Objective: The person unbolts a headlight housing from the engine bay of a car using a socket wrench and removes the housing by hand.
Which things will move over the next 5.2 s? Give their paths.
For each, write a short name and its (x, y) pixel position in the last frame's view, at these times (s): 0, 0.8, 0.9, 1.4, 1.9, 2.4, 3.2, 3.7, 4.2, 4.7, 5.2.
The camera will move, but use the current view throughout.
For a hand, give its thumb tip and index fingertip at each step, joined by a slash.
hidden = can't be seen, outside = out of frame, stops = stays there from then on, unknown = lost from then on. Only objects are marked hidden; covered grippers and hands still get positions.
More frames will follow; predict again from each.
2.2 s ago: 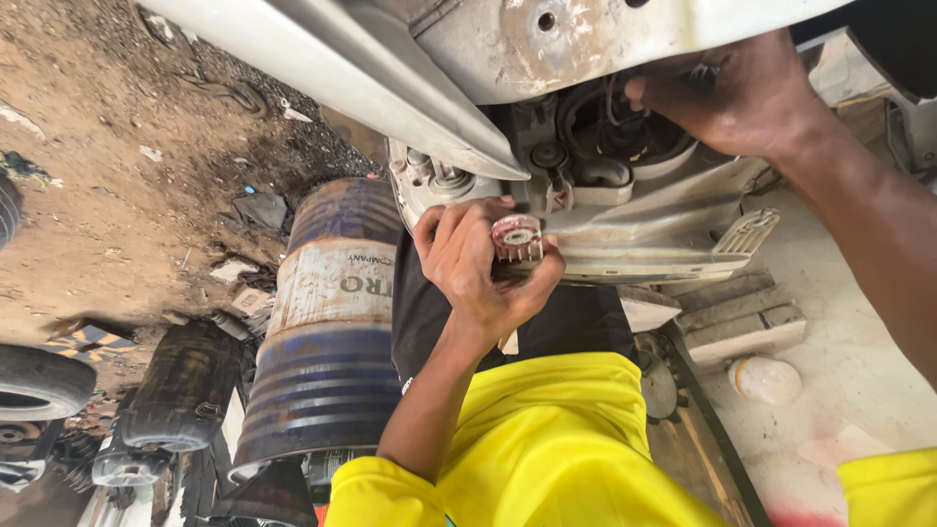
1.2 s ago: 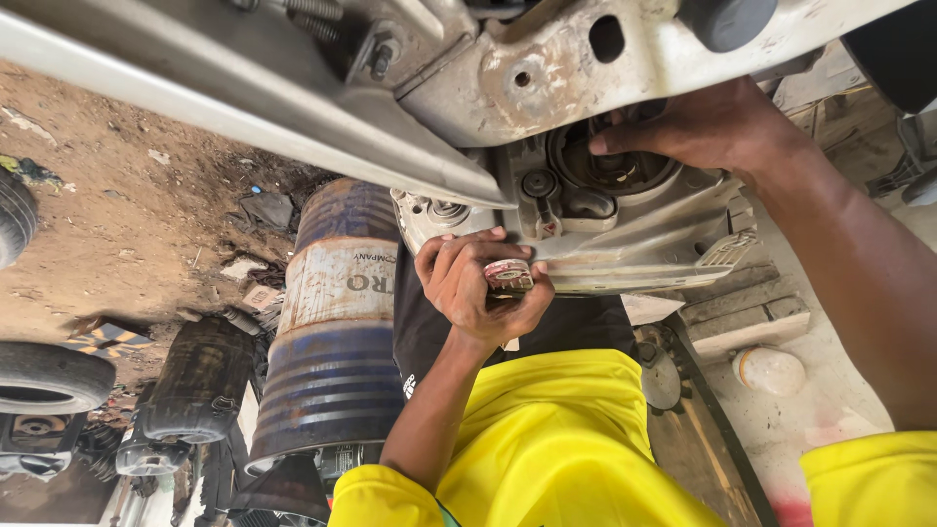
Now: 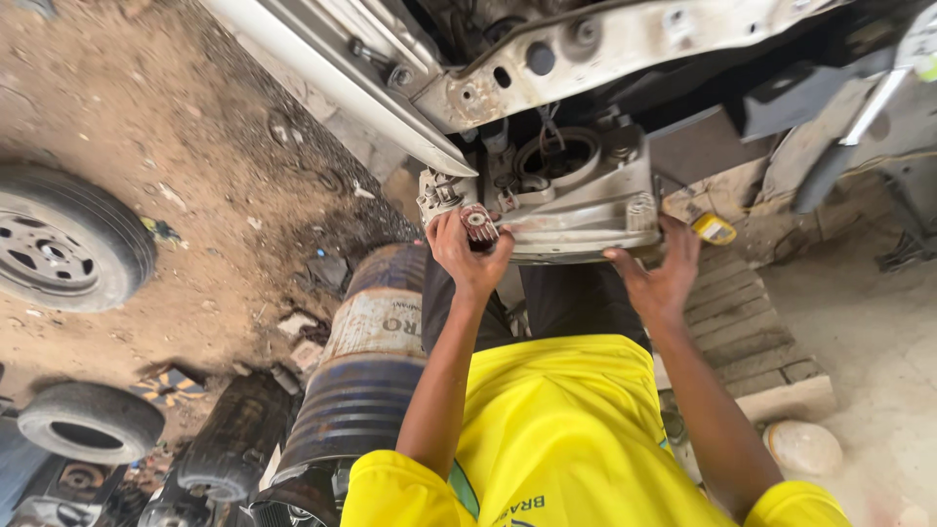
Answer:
car headlight housing: (549, 205) (579, 196) (577, 195) (571, 198) (584, 175) (585, 170) (591, 149) (591, 151) (592, 161) (587, 167) (579, 161)
left hand: (503, 228)/(481, 213) (509, 218)/(475, 203) (506, 214)/(471, 198) (489, 194)/(473, 185) (496, 176)/(485, 172) (501, 164)/(494, 170) (469, 169)/(471, 158) (461, 157)/(479, 142) (458, 157)/(484, 140) (461, 161)/(479, 147) (456, 172)/(482, 158)
right hand: (607, 250)/(657, 215) (630, 221)/(680, 169) (628, 220)/(675, 167) (622, 224)/(673, 171) (649, 194)/(705, 133) (653, 172)/(704, 115) (669, 169)/(720, 106) (669, 177)/(719, 116) (669, 185)/(718, 124) (665, 193)/(711, 118) (652, 160)/(702, 87)

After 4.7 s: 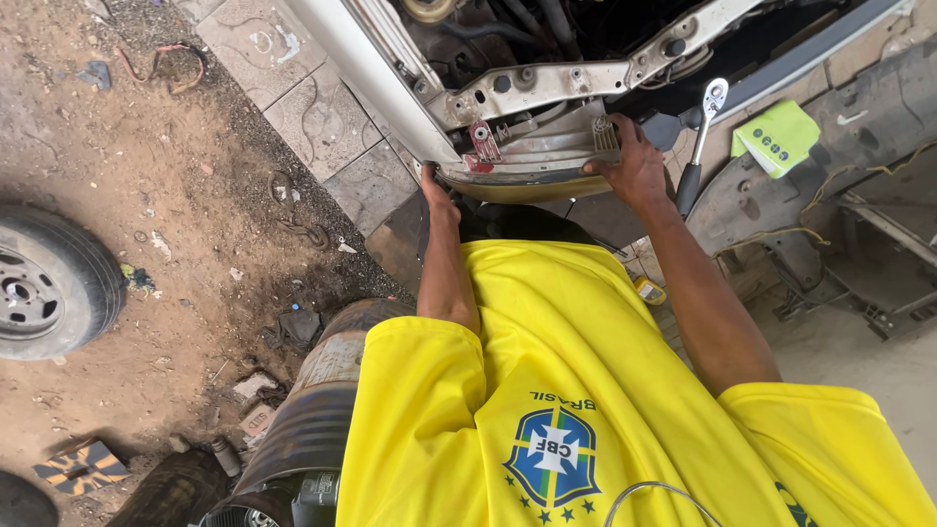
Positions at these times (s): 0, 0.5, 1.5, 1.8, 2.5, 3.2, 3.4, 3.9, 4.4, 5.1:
car headlight housing: (527, 164) (521, 161) (510, 168) (507, 172) (518, 170) (495, 178) (503, 178) (505, 187) (535, 192) (540, 199)
chrome socket wrench with black grip: (700, 146) (700, 146) (700, 146) (700, 146) (700, 146) (700, 146) (700, 146) (664, 175) (727, 328) (640, 316)
left hand: (425, 160)/(438, 159) (419, 170)/(439, 169) (410, 183)/(418, 187) (407, 190)/(418, 188) (463, 171)/(444, 139) (434, 170)/(424, 128) (432, 173)/(420, 130) (429, 173)/(421, 128) (524, 201)/(525, 155) (534, 203)/(538, 164)
right hand: (584, 170)/(612, 116) (575, 149)/(605, 100) (563, 151)/(580, 104) (560, 153)/(578, 109) (555, 152)/(584, 129) (536, 151)/(561, 125) (595, 142)/(626, 131) (629, 195)/(636, 202) (673, 314)/(673, 323) (607, 297)/(603, 300)

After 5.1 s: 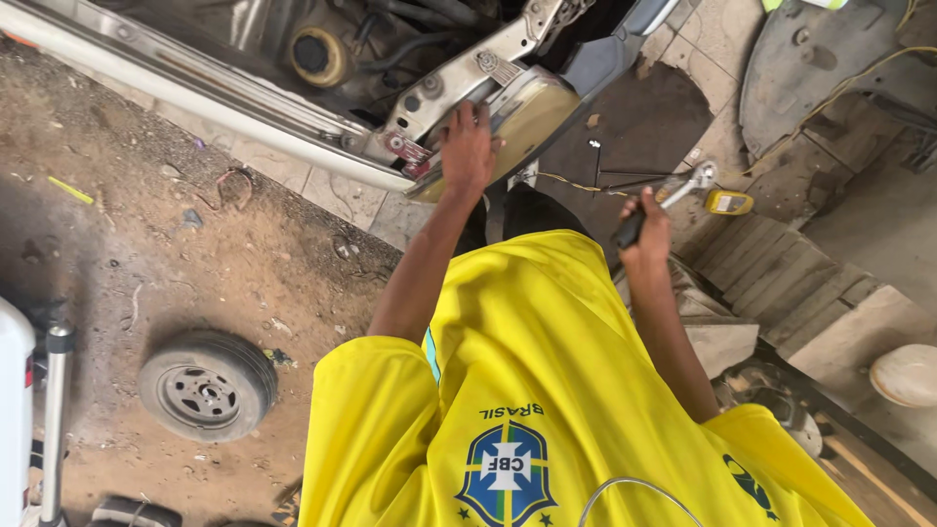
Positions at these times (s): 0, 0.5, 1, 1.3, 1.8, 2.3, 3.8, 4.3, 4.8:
car headlight housing: (505, 135) (514, 106) (504, 109) (508, 108) (509, 116) (506, 120) (503, 133) (515, 133) (515, 122)
chrome socket wrench with black grip: (666, 202) (601, 143) (587, 105) (595, 89) (587, 94) (586, 96) (574, 106) (582, 106) (575, 98)
left hand: (502, 142)/(482, 104) (448, 129)/(419, 93) (430, 139)/(414, 108) (430, 144)/(428, 115) (412, 146)/(437, 132) (412, 156)/(435, 139) (484, 77)/(477, 53) (352, 107)/(348, 94) (354, 151)/(345, 135)
right hand: (648, 189)/(645, 193) (583, 130)/(582, 138) (578, 93)/(569, 95) (584, 81)/(570, 82) (583, 89)/(572, 87) (580, 92)/(570, 91) (571, 104)/(558, 108) (579, 96)/(567, 98) (581, 86)/(565, 90)

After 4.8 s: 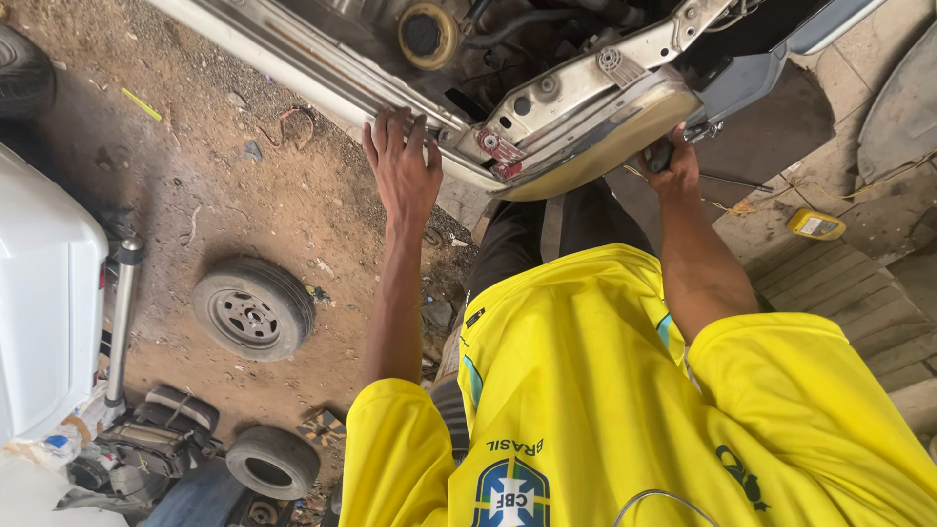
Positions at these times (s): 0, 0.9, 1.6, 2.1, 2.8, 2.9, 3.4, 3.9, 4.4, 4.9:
car headlight housing: (597, 132) (607, 123) (614, 122) (623, 120) (622, 121) (620, 124) (618, 127) (619, 128) (623, 123) (619, 113)
small dark bolt: (442, 115) (442, 115) (442, 115) (442, 115) (442, 115) (442, 115) (449, 108) (456, 102) (464, 96) hidden
left hand: (427, 141)/(421, 119) (486, 131)/(492, 109) (542, 197)/(518, 114) (540, 195)/(518, 110) (543, 193)/(518, 113) (546, 190)/(517, 113) (450, 130)/(453, 121) (439, 117)/(442, 109) (455, 92)/(462, 80) (496, 118)/(505, 119)
right hand: (685, 114)/(664, 113) (697, 111)/(676, 107) (697, 109)/(679, 103) (699, 111)/(679, 101) (696, 109)/(680, 98) (697, 110)/(679, 100) (703, 112)/(682, 104) (706, 116)/(686, 108) (711, 116)/(691, 107) (707, 104)/(686, 96)

